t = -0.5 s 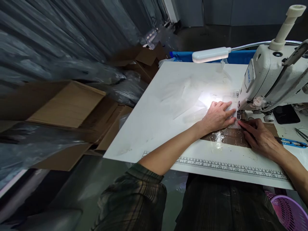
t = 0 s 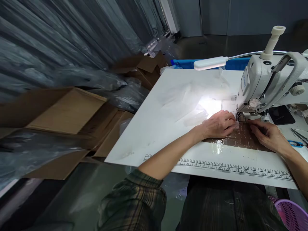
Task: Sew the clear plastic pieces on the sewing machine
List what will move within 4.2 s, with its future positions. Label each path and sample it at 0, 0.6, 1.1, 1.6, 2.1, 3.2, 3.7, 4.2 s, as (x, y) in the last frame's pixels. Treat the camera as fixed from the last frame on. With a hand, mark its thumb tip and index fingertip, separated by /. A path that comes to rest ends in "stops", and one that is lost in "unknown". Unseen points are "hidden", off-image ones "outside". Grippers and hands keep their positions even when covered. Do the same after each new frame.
clear plastic piece: (229, 112) (228, 113) (228, 112) (229, 114) (228, 114) (226, 108) (227, 102) (221, 78)
left hand: (234, 125)/(233, 125) (234, 127)/(234, 128) (234, 124)/(233, 127) (234, 124)/(232, 128) (233, 130)/(232, 130) (234, 129)/(233, 120) (229, 111)/(232, 107) (228, 81)/(229, 80)
right hand: (251, 126)/(244, 124) (249, 123)/(246, 125) (248, 123)/(246, 125) (249, 123)/(245, 124) (242, 130)/(235, 125) (248, 118)/(251, 126) (251, 121)/(254, 126) (251, 124)/(251, 121)

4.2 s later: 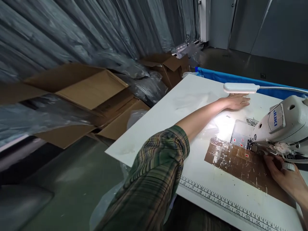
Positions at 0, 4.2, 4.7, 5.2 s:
clear plastic piece: hidden (230, 115) (211, 141) (229, 164)
left hand: (248, 104)/(248, 102) (229, 110)/(236, 112) (209, 151)/(206, 151) (219, 168)/(227, 164)

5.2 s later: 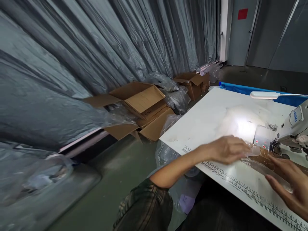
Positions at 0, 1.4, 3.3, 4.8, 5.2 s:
clear plastic piece: (253, 156) (247, 174) (242, 155) (262, 159) (262, 157)
left hand: (244, 158)/(251, 157) (252, 152)/(255, 144) (247, 137)/(244, 127) (264, 157)/(266, 152) (263, 158)/(266, 147)
right hand: (271, 176)/(268, 157) outside (293, 181)/(287, 173) (268, 159)/(264, 155) (267, 157)/(265, 158)

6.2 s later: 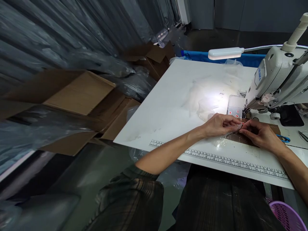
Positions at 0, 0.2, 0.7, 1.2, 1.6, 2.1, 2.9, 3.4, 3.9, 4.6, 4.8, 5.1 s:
clear plastic piece: (236, 130) (236, 131) (235, 134) (230, 138) (230, 132) (232, 133) (237, 135) (237, 135) (228, 123) (225, 125) stops
left hand: (239, 129)/(242, 126) (239, 130)/(242, 129) (236, 135)/(239, 134) (238, 136)/(242, 131) (232, 143)/(226, 142) (225, 137)/(220, 141) (244, 140)/(237, 132) (236, 136)/(232, 137) (225, 112)/(222, 110) (236, 128)/(231, 130) (236, 128)/(232, 130) (238, 136)/(235, 137)
right hand: (239, 129)/(243, 132) (239, 126)/(242, 131) (249, 126)/(253, 130) (261, 135)/(264, 138) (249, 144)/(253, 137) (246, 127)/(248, 137) (301, 116)/(301, 123) (258, 128)/(255, 127) (234, 124)/(237, 128) (251, 120)/(250, 124) (246, 161)/(242, 166) (255, 149)/(255, 156)

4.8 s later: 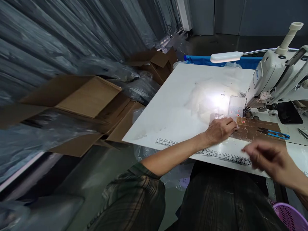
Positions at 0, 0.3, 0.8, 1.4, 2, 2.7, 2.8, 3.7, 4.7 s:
clear plastic piece: hidden hidden hidden hidden (217, 98) (220, 97) (220, 98) (234, 168) (237, 123)
left hand: (237, 126)/(233, 128) (239, 133)/(236, 135) (240, 141)/(237, 137) (220, 117)/(219, 115) (220, 87)/(218, 89) (226, 91)/(225, 86) (225, 89)/(225, 86) (253, 169)/(248, 167) (230, 109)/(227, 110)
right hand: (246, 152)/(243, 159) (255, 144)/(256, 151) (246, 130)/(235, 127) (253, 132)/(244, 131) (253, 122)/(246, 124) (252, 124)/(246, 123) (252, 124)/(246, 123) (254, 143)/(239, 125) (243, 110)/(246, 117)

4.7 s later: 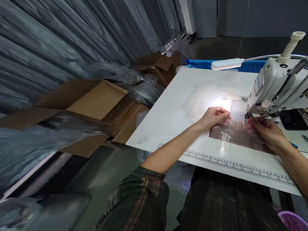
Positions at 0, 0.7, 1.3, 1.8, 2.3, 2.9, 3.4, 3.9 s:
blue thread snips: (294, 146) (294, 146) (294, 148) (295, 150) outside hidden hidden hidden
clear plastic piece: (238, 129) (236, 128) (243, 139) (243, 139) (251, 136) (238, 133) (229, 131) (229, 132)
left hand: (231, 114)/(228, 116) (231, 104)/(226, 111) (223, 129)/(224, 127) (247, 165)/(252, 147) (241, 138)/(246, 127) (232, 127)/(231, 127) (227, 134)/(228, 120) (220, 89)/(225, 92)
right hand: (245, 116)/(248, 122) (249, 117)/(250, 123) (263, 141)/(262, 142) (293, 152)/(289, 143) (306, 145)/(302, 139) (246, 129)/(252, 132) (245, 141)/(235, 138) (246, 137)/(238, 133)

